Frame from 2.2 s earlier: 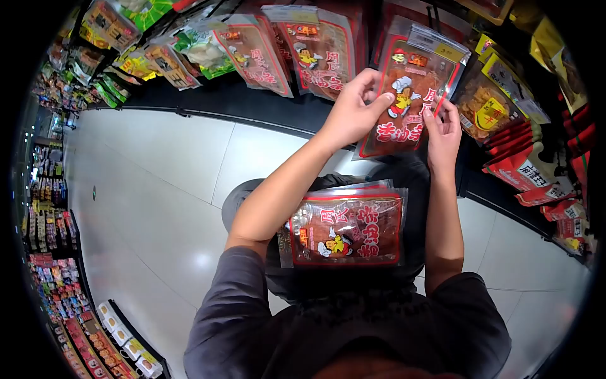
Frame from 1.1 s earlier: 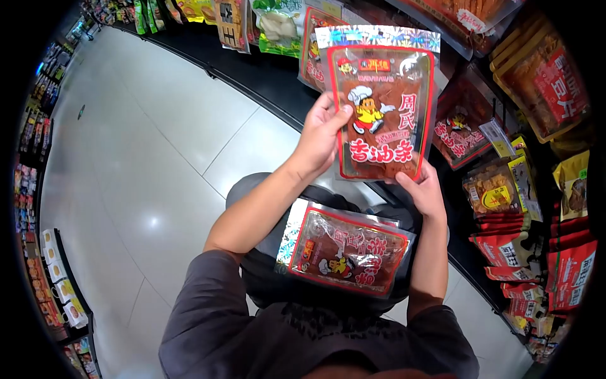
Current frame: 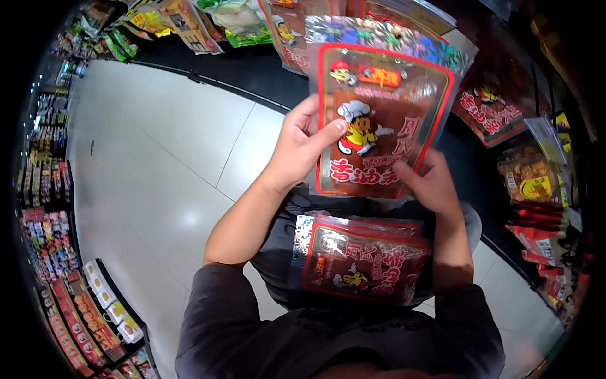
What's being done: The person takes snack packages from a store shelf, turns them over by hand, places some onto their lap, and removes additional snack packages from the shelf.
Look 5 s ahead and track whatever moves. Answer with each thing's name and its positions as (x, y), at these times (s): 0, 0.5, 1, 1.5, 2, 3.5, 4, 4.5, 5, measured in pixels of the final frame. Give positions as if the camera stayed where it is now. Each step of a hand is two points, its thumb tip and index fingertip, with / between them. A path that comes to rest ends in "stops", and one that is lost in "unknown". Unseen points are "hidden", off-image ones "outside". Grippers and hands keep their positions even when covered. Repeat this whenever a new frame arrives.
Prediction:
red snack packet with cartoon chef: (377, 114) (414, 138) (417, 139) (431, 164) (434, 166) (434, 171) (436, 174) stops
left hand: (343, 121)/(347, 99) (364, 137)/(367, 115) (363, 140)/(367, 117) (362, 160)/(384, 118) (367, 159)/(388, 124) (362, 160)/(381, 128) stops
right hand: (392, 169)/(387, 157) (413, 154)/(410, 144) (423, 152)/(444, 118) (433, 154)/(453, 124) (433, 155)/(456, 125) (431, 159)/(454, 126) stops

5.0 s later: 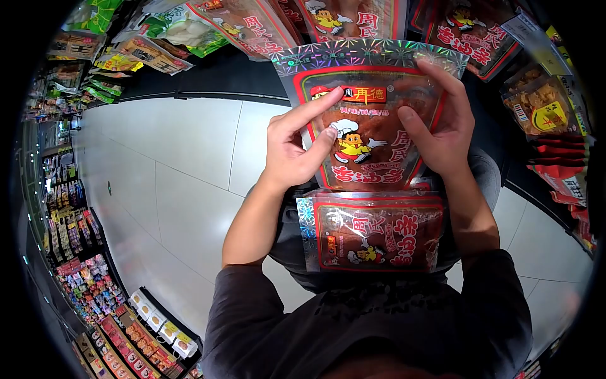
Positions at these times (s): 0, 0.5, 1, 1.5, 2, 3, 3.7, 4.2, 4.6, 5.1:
red snack packet with cartoon chef: (369, 123) (360, 107) (353, 177) (373, 236) (376, 236) (371, 257) stops
red snack packet with cartoon chef: (468, 25) hidden hidden hidden hidden (482, 15) (480, 56) (451, 103) (374, 113) (360, 115)
left hand: (330, 128)/(336, 89) (326, 130)/(321, 89) (320, 219)/(260, 189) (337, 274)/(329, 254) (361, 293)/(372, 289) (468, 12)/outside (477, 33)/(468, 24) (448, 88)/(436, 71) (340, 101)/(327, 90) (329, 111)/(318, 98)
right hand: (405, 108)/(418, 60) (412, 119)/(438, 57) (450, 188)/(448, 145) (413, 232)/(403, 216) (413, 222)/(412, 204) (510, 43)/(537, 40) (515, 55)/(510, 47) (504, 97)/(469, 56) (418, 73)/(444, 18) (405, 81)/(399, 52)

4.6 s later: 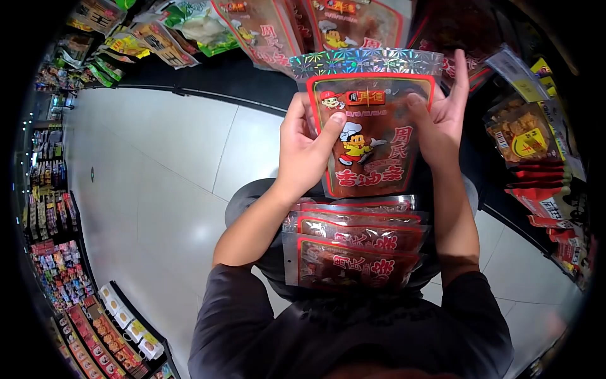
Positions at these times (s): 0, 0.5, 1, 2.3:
red snack packet with cartoon chef: (369, 128) (355, 128) (359, 132) (362, 132)
left hand: (342, 113)/(331, 103) (330, 121)/(322, 108) (336, 128)/(333, 97) (336, 128)/(329, 92)
right hand: (412, 96)/(441, 51) (400, 102)/(398, 77) (399, 110)/(394, 86) (399, 117)/(398, 87)

